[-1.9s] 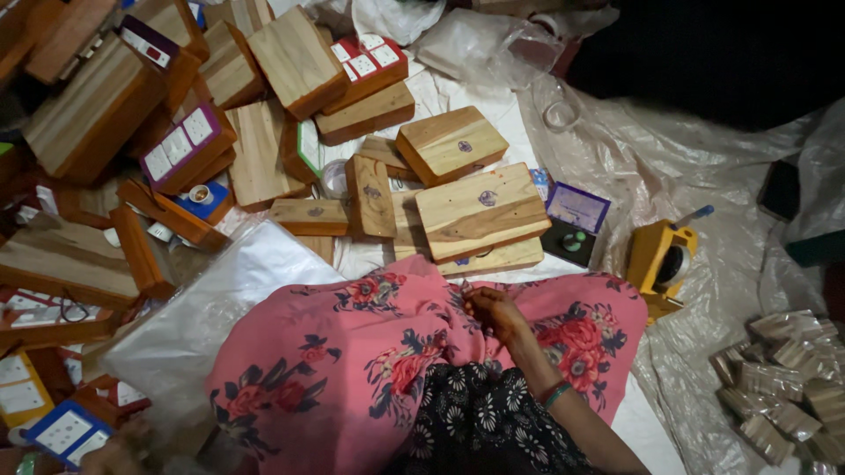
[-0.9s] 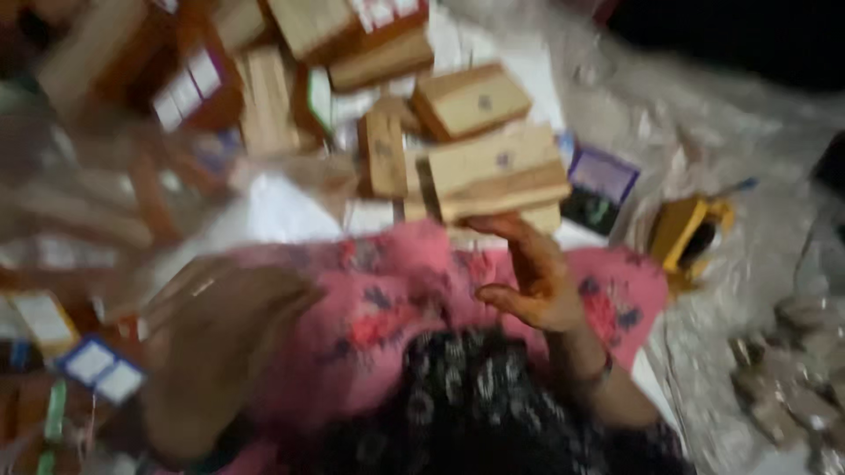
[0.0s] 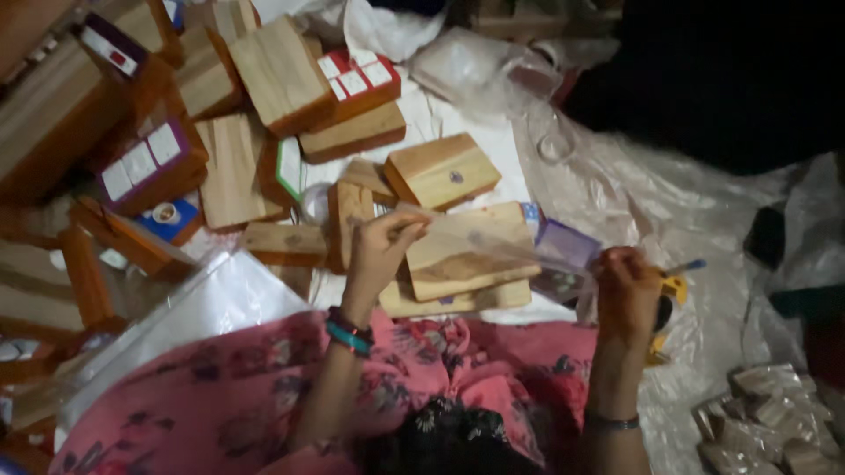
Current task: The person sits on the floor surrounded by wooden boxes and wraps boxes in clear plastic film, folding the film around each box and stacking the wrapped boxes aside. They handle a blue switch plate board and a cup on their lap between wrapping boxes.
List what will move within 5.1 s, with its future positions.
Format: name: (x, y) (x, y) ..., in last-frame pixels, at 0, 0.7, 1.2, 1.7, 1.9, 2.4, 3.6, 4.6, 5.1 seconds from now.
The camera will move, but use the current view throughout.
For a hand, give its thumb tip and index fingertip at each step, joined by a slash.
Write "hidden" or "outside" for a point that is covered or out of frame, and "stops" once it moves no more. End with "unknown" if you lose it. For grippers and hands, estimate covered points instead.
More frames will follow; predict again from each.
wooden switch box with blue face: (473, 251) (468, 247) (441, 258) (473, 249) (478, 257) (472, 261) (472, 275) stops
clear plastic bag: (508, 257) (346, 217) (368, 235) (372, 233) (379, 253) (361, 238) (350, 247) (417, 340) (456, 382)
left hand: (422, 228)/(425, 222) (371, 252)/(349, 211) (440, 294)/(424, 240) (437, 277)/(424, 235) (438, 284)/(421, 245) (434, 294)/(415, 254) (346, 274)/(331, 227) (488, 401)/(487, 374) (510, 454)/(501, 431)
right hand: (616, 253)/(615, 250) (510, 228)/(515, 211) (473, 277)/(454, 234) (487, 276)/(493, 244) (482, 284)/(487, 262) (470, 298)/(470, 288) outside (493, 425)/(491, 396) (530, 465)/(529, 450)

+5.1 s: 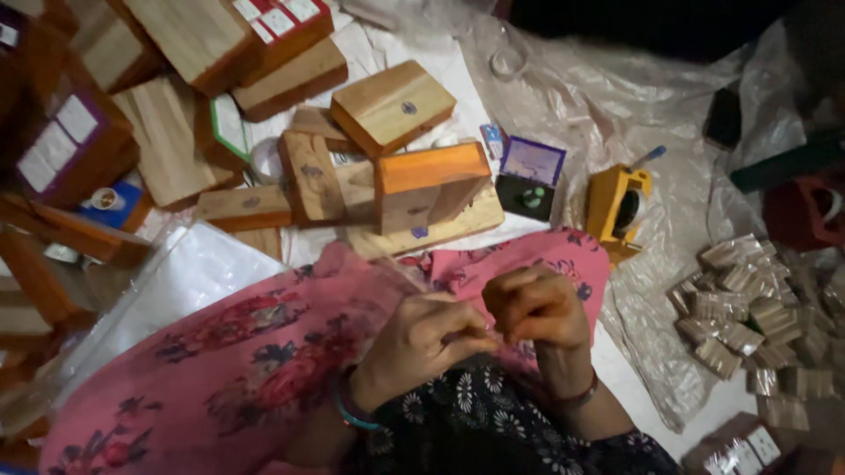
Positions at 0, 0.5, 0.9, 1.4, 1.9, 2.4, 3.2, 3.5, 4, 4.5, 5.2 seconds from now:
wooden switch box with blue face: (430, 187) (430, 187) (430, 187) (430, 187) (431, 186) (446, 235) (443, 224) (441, 252) (448, 222) (440, 190) (437, 204)
clear plastic bag: (429, 290) (528, 310) (414, 239) (433, 238) (431, 224) (451, 275) (441, 258) (468, 315) (466, 321) (452, 309) (432, 232)
left hand: (492, 345)/(480, 326) (466, 397)/(460, 372) (338, 181)/(351, 189) (366, 182)/(374, 189) (369, 178)/(368, 178) (387, 238)/(391, 235) (383, 229)/(379, 216) (391, 288)/(397, 279) (395, 260)/(400, 241) (369, 236)/(360, 212) (362, 213)/(398, 209)
right hand: (509, 347)/(508, 336) (633, 255)/(619, 251) (495, 201)/(491, 199) (502, 168)/(504, 169) (493, 152)/(496, 154) (504, 201)/(502, 199) (492, 190)/(489, 190) (503, 253)/(500, 245) (524, 238)/(533, 196) (542, 200)/(536, 159) (473, 166)/(465, 151)

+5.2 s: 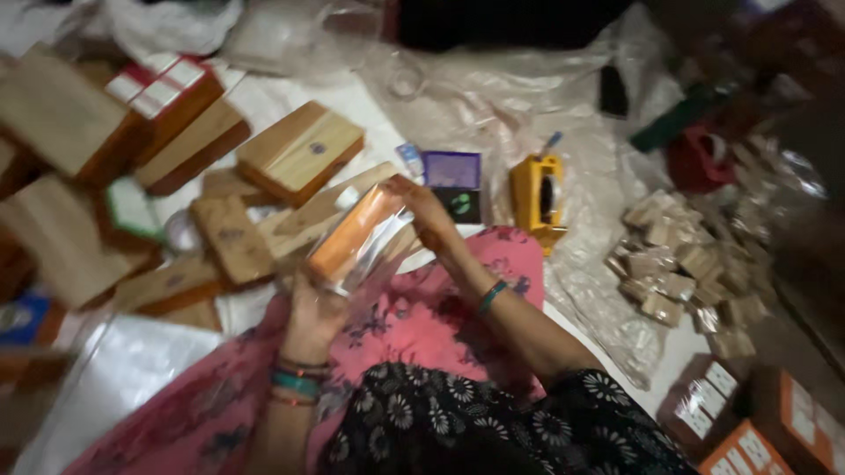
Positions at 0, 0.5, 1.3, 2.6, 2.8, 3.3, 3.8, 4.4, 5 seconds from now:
wooden switch box with blue face: (363, 237) (340, 228) (379, 261) (388, 271) (377, 253) (366, 226) (364, 229) stops
clear plastic bag: (372, 261) (343, 266) (386, 278) (393, 283) (384, 268) (370, 239) (366, 245) (357, 249) (356, 249)
left hand: (299, 261)/(335, 246) (273, 250)/(290, 242) (367, 218)/(358, 221) (381, 220)/(385, 232) (354, 204)/(360, 216) (304, 221)/(307, 223) (300, 219)/(311, 228) (297, 239)/(304, 233) (308, 230)/(316, 238)
right hand: (395, 190)/(385, 176) (372, 176)/(369, 177) (402, 209)/(397, 213) (399, 220)/(404, 226) (394, 202)/(389, 206) (405, 177)/(394, 175) (400, 183)/(392, 187) (399, 176)/(387, 179) (390, 200)/(386, 192)

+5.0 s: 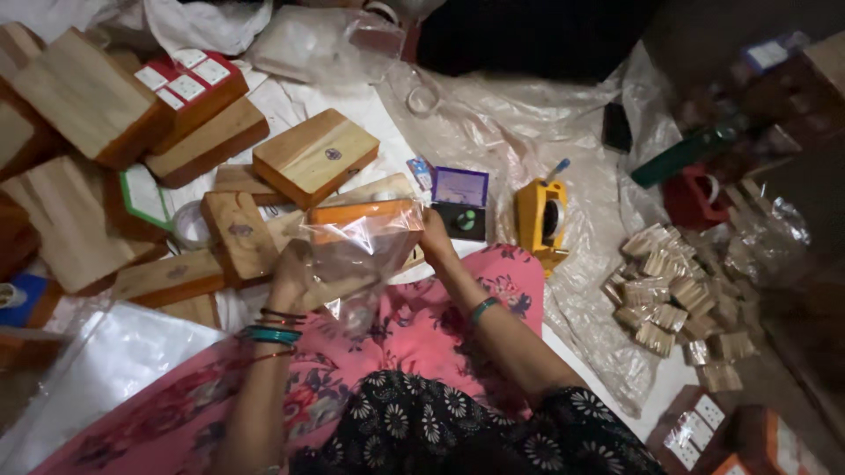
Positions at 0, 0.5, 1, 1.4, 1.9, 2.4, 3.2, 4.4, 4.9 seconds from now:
wooden switch box with blue face: (364, 235) (360, 236) (362, 235) (367, 237) (383, 236) (384, 236) (369, 239) (362, 233) (360, 241)
clear plastic bag: (359, 257) (359, 242) (358, 241) (365, 237) (382, 230) (383, 225) (368, 227) (362, 225) (360, 250)
left hand: (314, 234)/(321, 242) (323, 243)/(321, 242) (323, 239)/(319, 252) (324, 242)/(321, 245) (331, 272)/(327, 276) (331, 276)/(329, 283) (314, 223)/(306, 197) (359, 256)/(327, 230) (330, 245)/(321, 220)
right hand: (397, 211)/(394, 204) (395, 224)/(394, 209) (405, 232)/(396, 233) (406, 240)/(402, 236) (410, 240)/(403, 230) (413, 241)/(413, 240) (432, 187)/(413, 187) (374, 258)/(373, 239) (389, 232)/(401, 218)

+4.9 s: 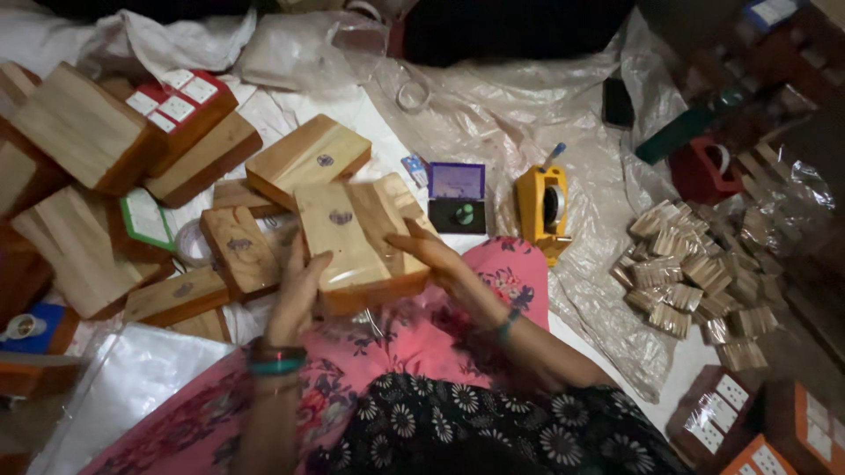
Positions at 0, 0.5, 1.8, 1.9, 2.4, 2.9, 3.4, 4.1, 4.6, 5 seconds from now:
wooden switch box with blue face: (360, 244) (361, 250) (383, 289) (377, 310) (400, 374) (377, 237) (371, 238) (382, 226) (370, 227) (359, 235)
clear plastic bag: (360, 253) (361, 254) (374, 285) (370, 305) (394, 367) (368, 245) (365, 242) (377, 230) (367, 231) (355, 239)
left hand: (329, 251)/(319, 227) (340, 259)/(305, 236) (363, 250)/(371, 252) (391, 289)/(393, 293) (388, 404)/(395, 389) (251, 278)/(283, 281) (308, 253)/(316, 253) (306, 243)/(321, 245) (307, 243)/(324, 244) (302, 246)/(315, 247)
right hand: (388, 233)/(401, 218) (395, 250)/(399, 219) (543, 229)/(511, 193) (455, 300)/(432, 223) (428, 379)/(402, 322) (383, 262)/(371, 217) (424, 219)/(414, 192) (463, 176)/(456, 177) unknown

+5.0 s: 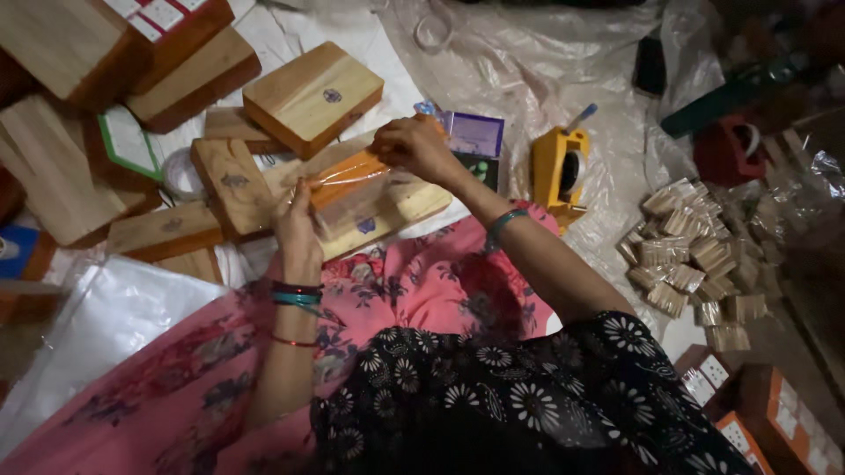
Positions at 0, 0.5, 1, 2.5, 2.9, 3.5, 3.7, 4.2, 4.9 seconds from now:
wooden switch box with blue face: (363, 178) (374, 169) (374, 160) (380, 176) (376, 175) (371, 177) (369, 169) (378, 175) (368, 180)
left hand: (302, 184)/(315, 187) (304, 184)/(315, 187) (371, 168)/(357, 150) (380, 191)/(374, 169) (383, 186)/(373, 175) (371, 188)/(360, 176) (369, 188)/(360, 175) (380, 187)/(369, 175) (363, 189)/(351, 177)
right hand: (381, 160)/(375, 149) (375, 161)/(372, 144) (376, 151)/(378, 145) (459, 147)/(463, 139) (528, 331)/(478, 343) outside (515, 320)/(494, 311) (583, 184)/(581, 185) (591, 216)/(592, 221)

